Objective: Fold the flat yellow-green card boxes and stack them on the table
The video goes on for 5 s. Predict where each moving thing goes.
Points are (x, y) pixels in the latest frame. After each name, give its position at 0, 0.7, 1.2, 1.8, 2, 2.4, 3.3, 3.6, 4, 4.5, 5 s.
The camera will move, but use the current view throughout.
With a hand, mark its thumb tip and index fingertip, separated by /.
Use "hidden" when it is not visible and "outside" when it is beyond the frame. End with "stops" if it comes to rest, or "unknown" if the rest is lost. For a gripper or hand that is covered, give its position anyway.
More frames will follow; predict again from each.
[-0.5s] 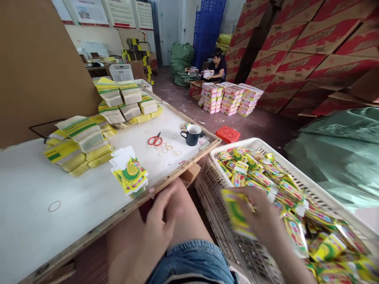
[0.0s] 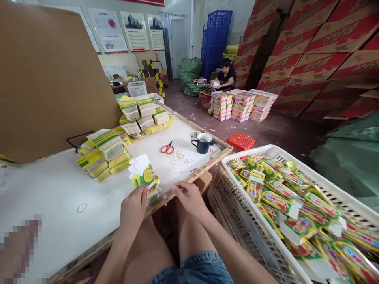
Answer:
yellow-green card box: (145, 177) (162, 208) (171, 215) (181, 229) (184, 231) (185, 233) hidden hidden hidden hidden hidden
yellow-green card box: hidden (145, 178) (145, 178) (145, 178) (145, 178) (145, 178) (145, 178) (147, 179) (153, 183) (160, 188) (173, 215)
left hand: (149, 190)/(151, 187) (154, 210)/(162, 199) (167, 209)/(171, 203) (176, 228)/(174, 210) (179, 231)/(171, 204) (181, 225)/(180, 209) (162, 186)/(152, 172) unknown
right hand: (172, 186)/(169, 193) (172, 208)/(173, 205) (176, 208)/(172, 202) (186, 214)/(181, 218) (189, 210)/(185, 210) (189, 222)/(184, 208) (281, 215)/(273, 210) (218, 226)/(213, 217) (201, 234)/(194, 225) (172, 192)/(168, 204) (181, 215)/(181, 213)

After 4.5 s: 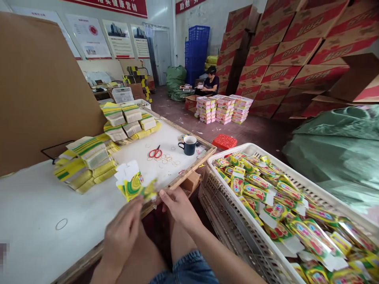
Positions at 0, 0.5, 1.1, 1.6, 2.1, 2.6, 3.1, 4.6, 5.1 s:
yellow-green card box: (149, 191) (162, 216) (169, 220) (177, 234) (188, 242) (190, 236) (190, 233) hidden hidden
yellow-green card box: (130, 181) (130, 181) (130, 181) (130, 181) (130, 181) (130, 181) (130, 181) (174, 207) (170, 223)
left hand: (140, 210)/(145, 199) (153, 213)/(160, 204) (166, 219)/(153, 201) (174, 233)/(170, 216) (184, 236)/(175, 208) (186, 228)/(185, 210) (186, 224)/(183, 206) (172, 242)/(176, 228) (165, 226)/(172, 211)
right hand: (160, 192)/(157, 204) (169, 212)/(170, 211) (171, 221)/(173, 204) (180, 227)/(174, 219) (193, 216)/(189, 209) (193, 224)/(187, 210) (191, 221)/(187, 207) (180, 204)/(179, 210) (180, 217)/(179, 216)

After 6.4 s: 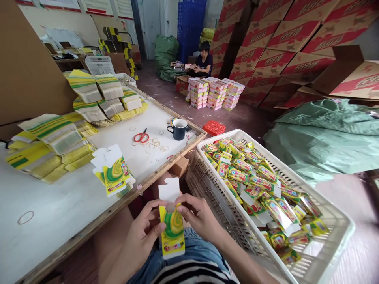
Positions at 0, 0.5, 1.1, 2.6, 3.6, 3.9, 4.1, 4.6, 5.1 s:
yellow-green card box: (114, 171) (114, 171) (114, 171) (158, 214) (158, 216) (162, 228) (166, 229) (168, 225) (201, 197)
left hand: (167, 220)/(163, 199) (167, 217)/(169, 199) (168, 215)/(167, 196) (140, 223)/(136, 198) (149, 221)/(145, 201) (155, 231)/(152, 209) (156, 229)/(150, 199) (162, 221)/(162, 200) (158, 203)/(155, 186)
right hand: (177, 208)/(173, 209) (177, 212)/(172, 199) (178, 208)/(174, 198) (159, 205)/(161, 209) (162, 217)/(160, 196) (164, 219)/(158, 218) (168, 206)/(165, 204) (172, 213)/(168, 212) (204, 186)/(200, 183)

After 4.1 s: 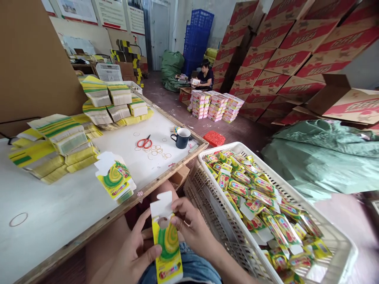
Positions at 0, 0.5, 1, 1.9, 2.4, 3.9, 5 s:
yellow-green card box: (166, 240) (168, 235) (204, 207) hidden hidden hidden hidden
yellow-green card box: (113, 177) (113, 177) (113, 177) (155, 193) (144, 218) (155, 220) (175, 236)
left hand: (159, 238)/(152, 206) (165, 231)/(165, 208) (161, 211)/(159, 193) (149, 225)/(160, 220) (126, 230)/(148, 199) (157, 214)/(164, 217) (173, 236)/(163, 210)
right hand: (172, 215)/(169, 212) (174, 222)/(171, 221) (208, 196)/(204, 193) (165, 201)/(161, 208) (159, 222)/(156, 219) (163, 226)/(166, 200) (183, 216)/(178, 221)

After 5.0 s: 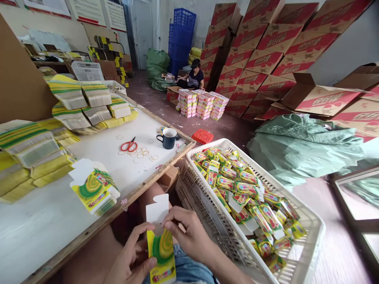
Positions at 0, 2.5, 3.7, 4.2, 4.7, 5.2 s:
yellow-green card box: (91, 188) (153, 199) (152, 219) (145, 234) (148, 227) (152, 224)
right hand: (166, 223)/(162, 228) (156, 208)/(149, 212) (154, 211)/(153, 215) (146, 220)/(154, 232) (151, 221)/(146, 214) (158, 221)/(158, 206)

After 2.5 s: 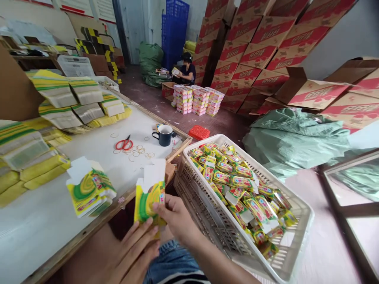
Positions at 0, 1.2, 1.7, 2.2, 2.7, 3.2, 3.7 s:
yellow-green card box: (150, 197) (149, 216) (143, 231) (146, 225) (150, 222) (159, 241) (160, 233)
right hand: (152, 206)/(146, 210) (151, 209)/(150, 213) (143, 218)/(152, 229) (148, 219)/(143, 212) (156, 218)/(155, 204) (162, 215)/(158, 221) (163, 223)/(161, 208)

